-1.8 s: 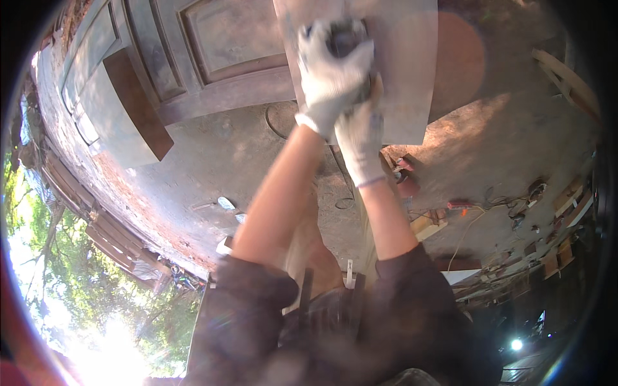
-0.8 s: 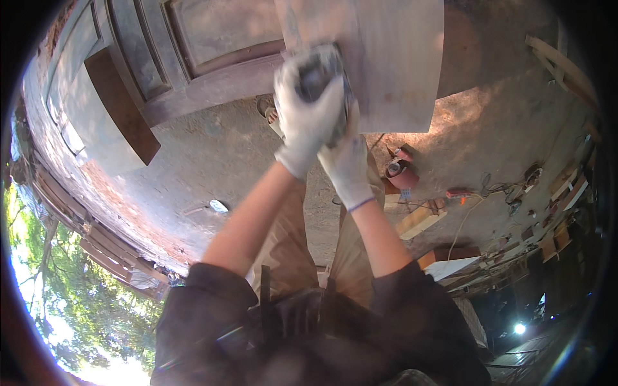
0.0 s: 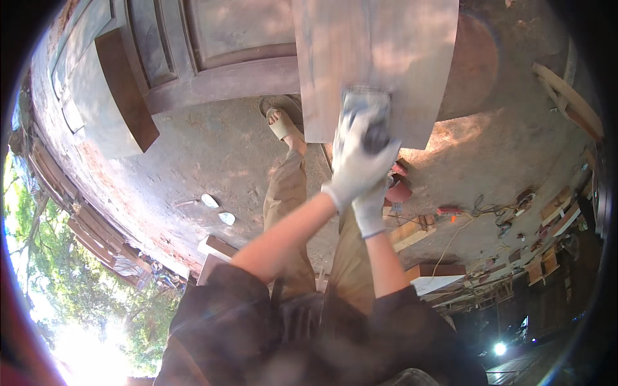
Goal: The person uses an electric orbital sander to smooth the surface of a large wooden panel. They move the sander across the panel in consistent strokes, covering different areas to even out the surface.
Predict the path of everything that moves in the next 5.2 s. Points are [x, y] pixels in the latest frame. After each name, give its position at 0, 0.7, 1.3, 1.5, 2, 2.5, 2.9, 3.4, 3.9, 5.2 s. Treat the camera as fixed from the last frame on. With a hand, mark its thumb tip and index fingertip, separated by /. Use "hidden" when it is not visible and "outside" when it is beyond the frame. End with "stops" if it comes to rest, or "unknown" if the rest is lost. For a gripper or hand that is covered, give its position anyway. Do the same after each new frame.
corded electric orbital sander: [367, 124] [396, 106] [420, 93] [457, 18] [440, 118] [376, 17] [345, 69] [308, 138] hidden [309, 67]
left hand: [394, 145]/[381, 115] outside [454, 106]/[437, 76] outside [469, 131]/[457, 105] [403, 3]/outside outside [323, 152]/[305, 125] outside [322, 57]/[301, 27]
right hand: [358, 167]/[374, 150] outside [403, 146]/[426, 124] [440, 27]/[452, 19] [419, 153]/[440, 138] [354, 67]/[389, 43] outside [296, 178]/[333, 149] outside [288, 107]/[332, 83]

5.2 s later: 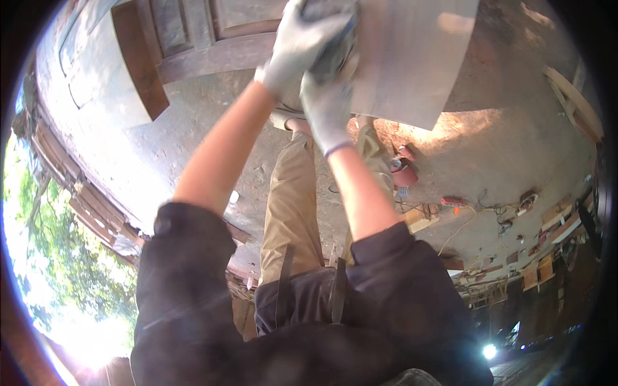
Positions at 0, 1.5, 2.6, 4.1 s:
corded electric orbital sander: [330, 34] [424, 56] outside [189, 340]
left hand: [345, 23]/outside [440, 59]/[408, 31] [347, 47]/[323, 16] [316, 248]/[315, 237]
right hand: [306, 72]/[351, 52] [403, 101]/[439, 82] outside [211, 346]/[214, 335]

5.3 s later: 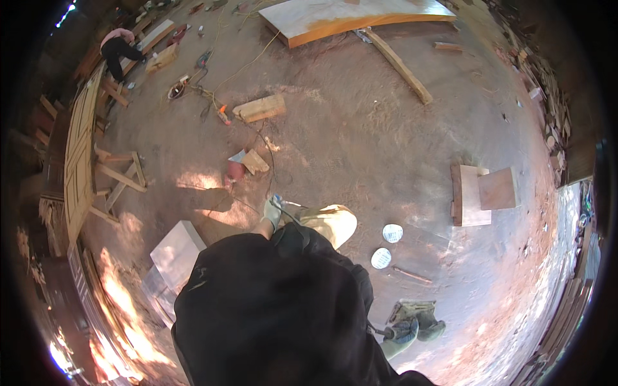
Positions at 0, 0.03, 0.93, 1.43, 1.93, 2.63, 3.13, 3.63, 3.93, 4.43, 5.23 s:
corded electric orbital sander: [412, 326] [416, 324] [467, 148] [463, 84] [442, 38] outside outside [342, 10] [337, 16] [313, 17] [336, 14]
left hand: [277, 193]/[279, 198] [277, 193]/[280, 198] [197, 121]/[200, 116] [395, 33]/[407, 36] [342, 65]/[347, 66] outside/[371, 1] outside [344, 8]/[344, 8] [337, 17]/[336, 16] [315, 12]/[308, 20] [340, 5]/[332, 12]
right hand: [407, 323]/[409, 317] [410, 323]/[411, 317] [454, 132]/[450, 133] [465, 82]/[462, 84] [443, 37]/[443, 39] outside outside [353, 10]/[345, 8] [344, 15]/[338, 13] [317, 18]/[310, 17] [341, 15]/[336, 15]

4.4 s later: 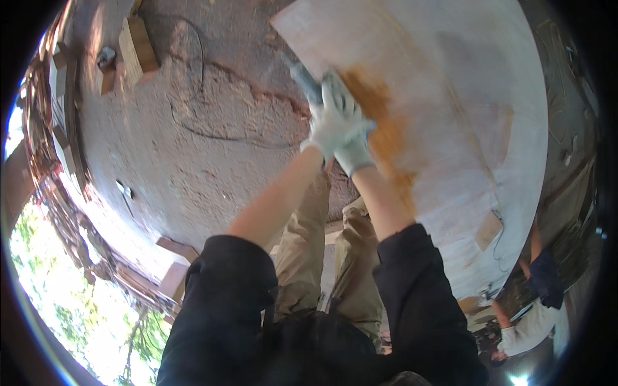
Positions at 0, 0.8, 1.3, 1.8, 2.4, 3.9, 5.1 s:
corded electric orbital sander: [330, 104] [384, 185] [284, 20] [328, 88] hidden [362, 106] [353, 48]
left hand: [368, 118]/[324, 84] [408, 215]/[388, 179] [319, 26]/[275, 4] [371, 115]/[335, 77] [348, 6]/outside [388, 133]/[362, 95] [355, 38]/[345, 26]
right hand: [322, 121]/[333, 94] [381, 195]/[385, 181] [285, 41]/[281, 21] unknown

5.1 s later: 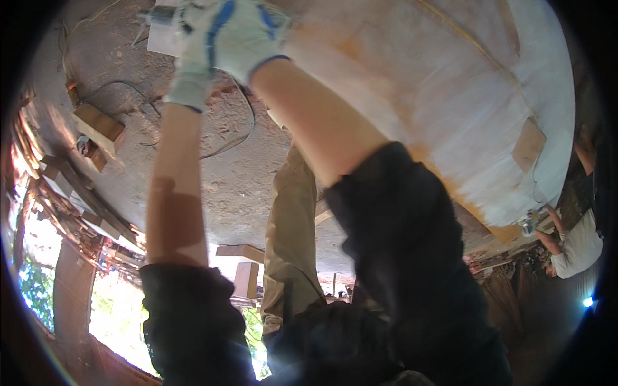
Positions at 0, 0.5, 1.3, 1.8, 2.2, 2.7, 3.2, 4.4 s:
corded electric orbital sander: [212, 21] [434, 120] outside [451, 89] [448, 149] [287, 55] [399, 125] [349, 125]
left hand: [201, 13]/[197, 5] [462, 160]/[437, 113] outside [477, 112]/[447, 70] [467, 189]/[454, 143] [247, 67]/[247, 40] [367, 134]/[364, 116] [310, 131]/[330, 113]
right hand: [197, 41]/[197, 23] [433, 139]/[440, 121] outside [451, 107]/[454, 90] [445, 166]/[448, 153] [250, 67]/[248, 53] [389, 151]/[400, 139] [334, 146]/[340, 132]

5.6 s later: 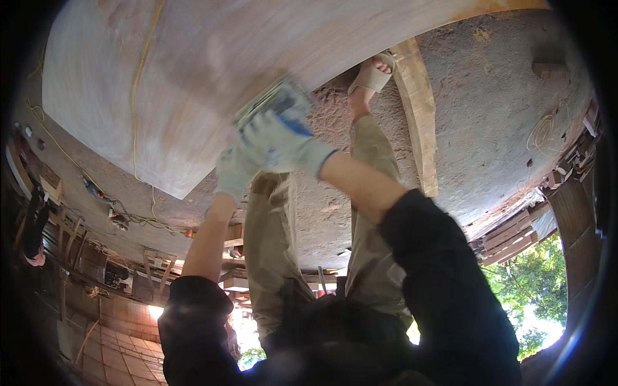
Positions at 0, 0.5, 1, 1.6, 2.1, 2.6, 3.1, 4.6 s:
corded electric orbital sander: [270, 116] [328, 45] [305, 9] [178, 132] outside [130, 146] [125, 113] [177, 147]
left hand: [255, 155]/[246, 139] [323, 72]/[309, 47] [309, 25]/[290, 13] [170, 167]/[162, 160] outside [139, 140]/[134, 131] [121, 100]/[120, 98] [192, 144]/[184, 141]
right hand: [260, 157]/[252, 142] [339, 67]/[327, 34] [310, 25]/outside [160, 168]/[162, 165] outside [121, 160]/[110, 151] [107, 123]/[93, 118] [178, 156]/[154, 158]

